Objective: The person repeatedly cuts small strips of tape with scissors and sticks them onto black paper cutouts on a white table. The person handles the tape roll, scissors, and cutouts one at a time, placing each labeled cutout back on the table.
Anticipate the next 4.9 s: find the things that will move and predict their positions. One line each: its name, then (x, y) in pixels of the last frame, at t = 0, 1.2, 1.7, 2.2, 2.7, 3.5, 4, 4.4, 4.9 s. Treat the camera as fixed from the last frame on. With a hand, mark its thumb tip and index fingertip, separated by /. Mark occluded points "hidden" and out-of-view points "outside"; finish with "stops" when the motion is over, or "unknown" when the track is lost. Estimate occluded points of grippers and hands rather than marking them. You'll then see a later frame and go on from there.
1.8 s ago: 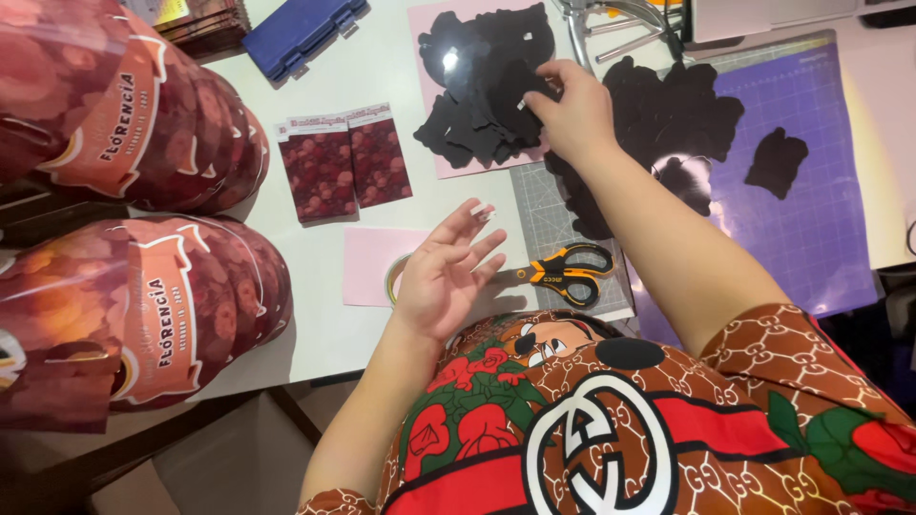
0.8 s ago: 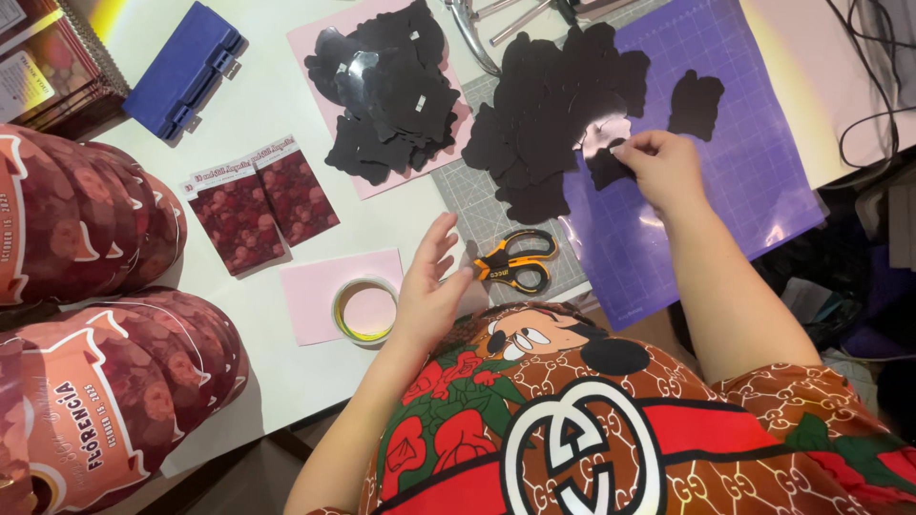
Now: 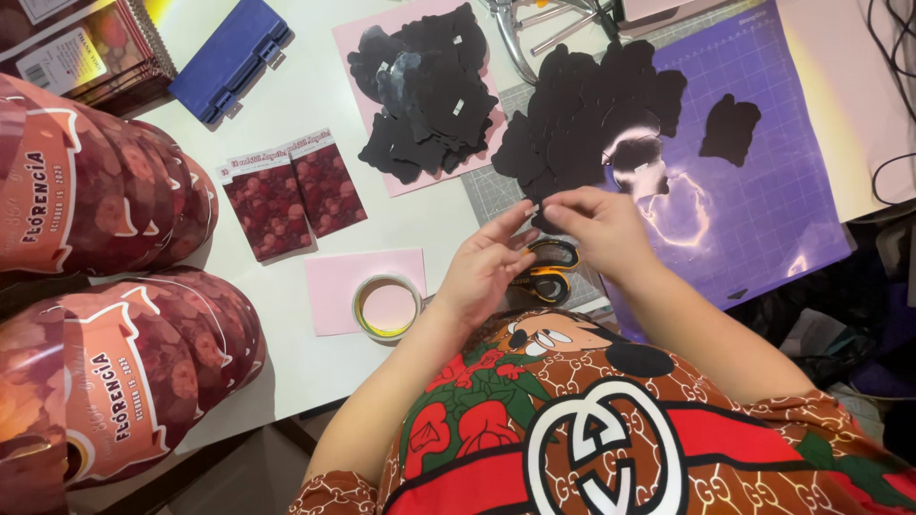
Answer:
black paper cutout: hidden (574, 148) (572, 155) (494, 143) (442, 102) (439, 107) (439, 107) (439, 107) hidden
black paper cutout: (638, 164) (638, 164) (638, 164) (630, 159) (641, 165) (586, 203) (506, 260) (474, 200) (438, 111)
black paper cutout: (730, 129) (730, 129) (730, 129) (730, 129) (701, 136) (670, 167) stops
left hand: (515, 258)/(526, 203) (493, 269)/(485, 223) (490, 254)/(476, 219) (492, 143)/(462, 107) (432, 115)/(398, 81) (477, 274)/(461, 245) (431, 253)/(437, 255) (359, 422)/(362, 405) (413, 337)/(392, 322)
right hand: (551, 209)/(552, 200) (575, 155)/(596, 154) (565, 173)/(590, 156) (616, 168)/(636, 150) (630, 180)/(669, 140) (589, 218)/(617, 149) (524, 262)/(521, 187) (497, 177)/(486, 145) (503, 133)/(517, 146)

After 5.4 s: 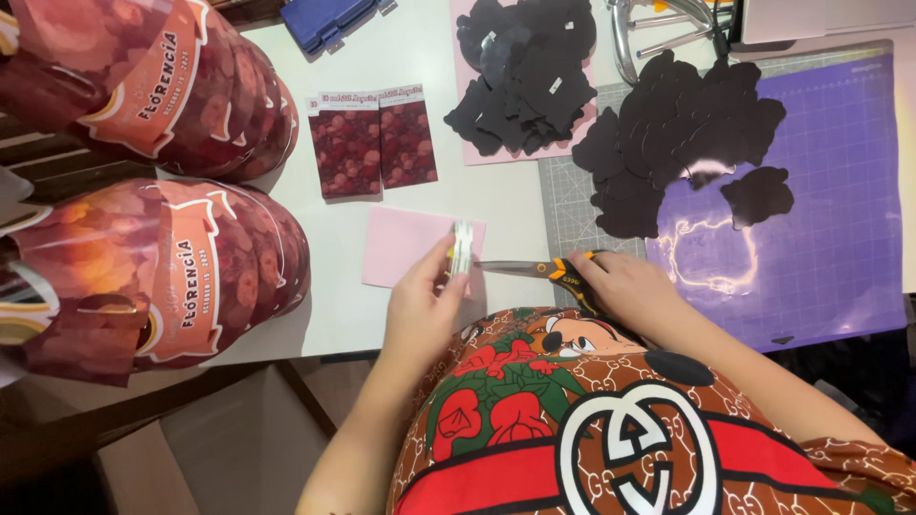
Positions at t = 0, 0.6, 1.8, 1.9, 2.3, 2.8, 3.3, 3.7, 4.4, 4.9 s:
orange and black scissors: (561, 269) (608, 261) (627, 275) (632, 274) (625, 284) (626, 281) (635, 278) (631, 230) (575, 234) (651, 289)
roll of tape: (461, 255) (492, 279) (520, 301) (517, 299) (524, 297) (525, 293) (523, 278) (542, 282) (555, 305) (534, 299)
left hand: (460, 278)/(451, 236) (489, 279)/(490, 256) (516, 288)/(524, 256) (514, 283)/(519, 248) (523, 282)/(526, 244) (530, 284)/(530, 238) (525, 281)/(496, 207) (534, 287)/(483, 200) (540, 299)/(503, 203) (536, 292)/(498, 193)
right hand: (595, 284)/(576, 257) (648, 303)/(610, 252) (672, 313)/(623, 268) (677, 316)/(630, 270) (663, 322)/(614, 279) (665, 313)/(623, 272) (682, 318)/(636, 270) (632, 290)/(631, 223) (571, 282)/(577, 223) (701, 337)/(651, 283)

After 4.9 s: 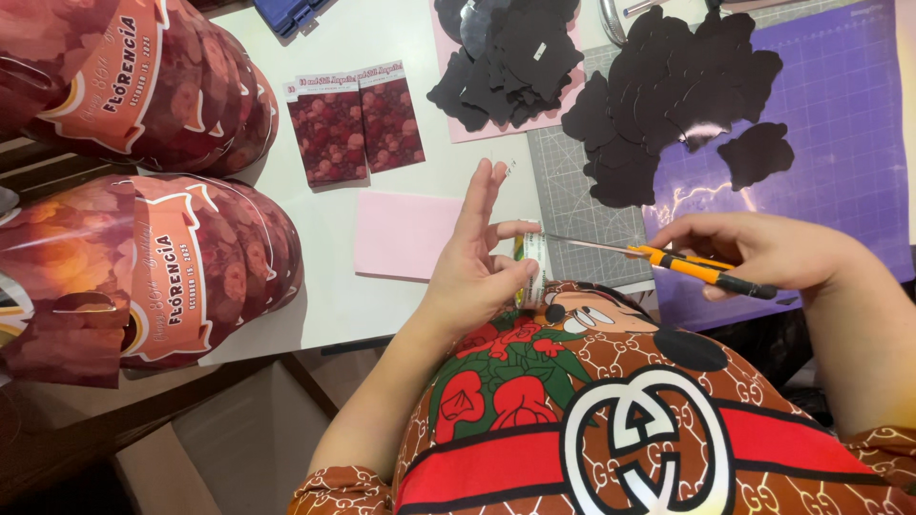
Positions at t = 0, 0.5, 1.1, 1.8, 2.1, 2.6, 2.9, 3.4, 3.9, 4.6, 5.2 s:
orange and black scissors: (651, 255) (643, 244) (643, 250) (545, 235) (553, 235) stops
roll of tape: (530, 270) (526, 276) (527, 281) (435, 254) stops
black paper cutout: hidden hidden hidden hidden hidden hidden hidden (706, 111) (705, 121) (597, 38) (540, 60)
left hand: (531, 263)/(485, 162) (530, 266)/(493, 166) (531, 270)/(501, 168) (496, 265)/(471, 193) (533, 259)/(516, 176) (532, 262)/(510, 175) (524, 250)/(496, 182) (516, 257)/(488, 194) (522, 255)/(488, 186) (485, 241)/(452, 184) (477, 247)/(451, 192)
right hand: (705, 299)/(652, 249) (692, 272)/(646, 237) (681, 270)/(640, 247) (566, 248)/(562, 236) (570, 235)/(567, 225) (692, 146)/(694, 143) (731, 103)/(727, 115) (697, 118)/(733, 92) (691, 135)/(731, 105) (598, 27)/(614, 5) (650, 49)/(675, 16)

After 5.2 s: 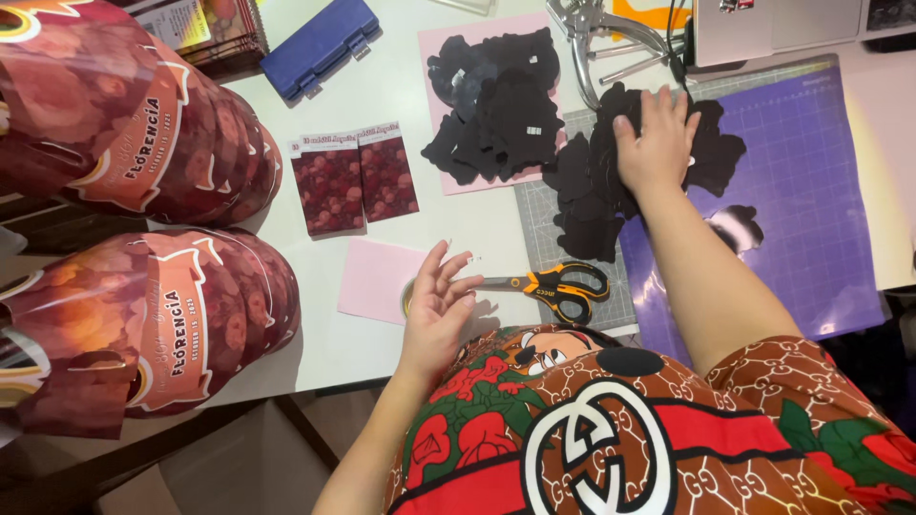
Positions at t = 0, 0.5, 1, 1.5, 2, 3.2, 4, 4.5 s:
black paper cutout: hidden (643, 149) (630, 163) (574, 224) (511, 248) (509, 242) (513, 116) (513, 116)
left hand: (469, 299)/(444, 247) (476, 294)/(448, 240) (484, 292)/(458, 238) (513, 266)/(483, 210) (509, 267)/(470, 209) (499, 243)/(438, 188) (498, 241)/(498, 199) (532, 253)/(520, 208)
right hand: (626, 117)/(647, 89) (623, 160)/(646, 131) (644, 146)/(652, 127) (602, 208)/(589, 184) (531, 240)/(530, 225) (520, 254)/(526, 196) (514, 202)/(515, 193) (639, 179)/(637, 177)

